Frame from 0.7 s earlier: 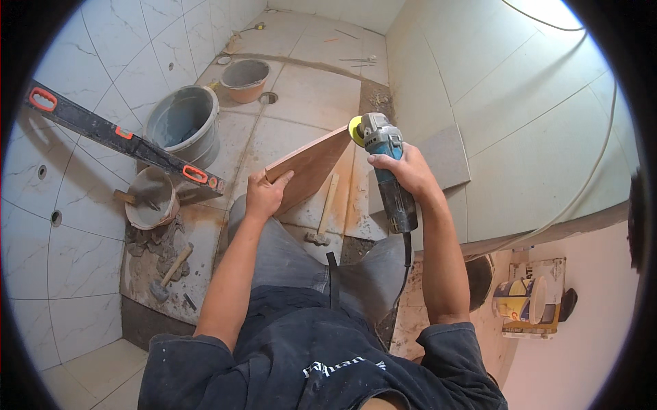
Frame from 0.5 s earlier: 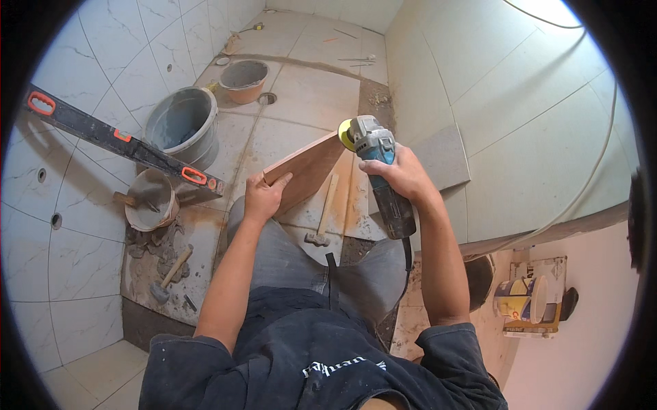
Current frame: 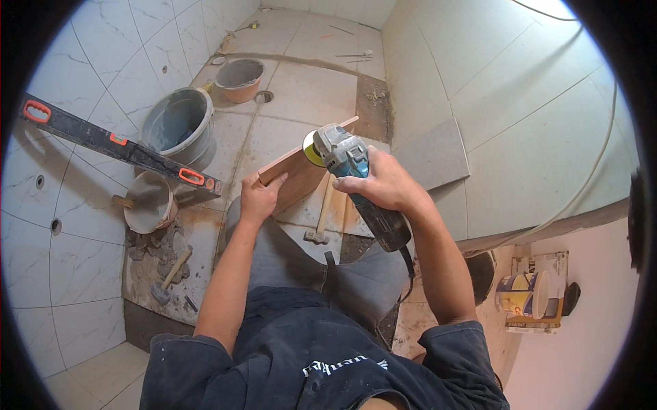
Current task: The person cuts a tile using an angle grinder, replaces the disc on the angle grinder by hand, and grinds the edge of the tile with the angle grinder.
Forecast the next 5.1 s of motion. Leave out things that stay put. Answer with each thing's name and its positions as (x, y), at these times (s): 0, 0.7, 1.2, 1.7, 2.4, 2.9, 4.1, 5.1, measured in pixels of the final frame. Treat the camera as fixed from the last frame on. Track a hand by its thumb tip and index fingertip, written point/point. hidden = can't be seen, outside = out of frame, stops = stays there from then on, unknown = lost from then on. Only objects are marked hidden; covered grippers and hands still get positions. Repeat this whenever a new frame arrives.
blue and black angle grinder with yellow disc: (358, 184) (364, 179) (389, 165) (384, 173) (396, 167) (396, 172) (399, 166) (403, 160)
right hand: (342, 183)/(352, 170) (348, 175)/(358, 168) (369, 157)/(379, 159) (365, 166)/(374, 163) (379, 155)/(386, 159) (377, 162)/(386, 164) (380, 158)/(388, 159) (386, 151)/(394, 152)

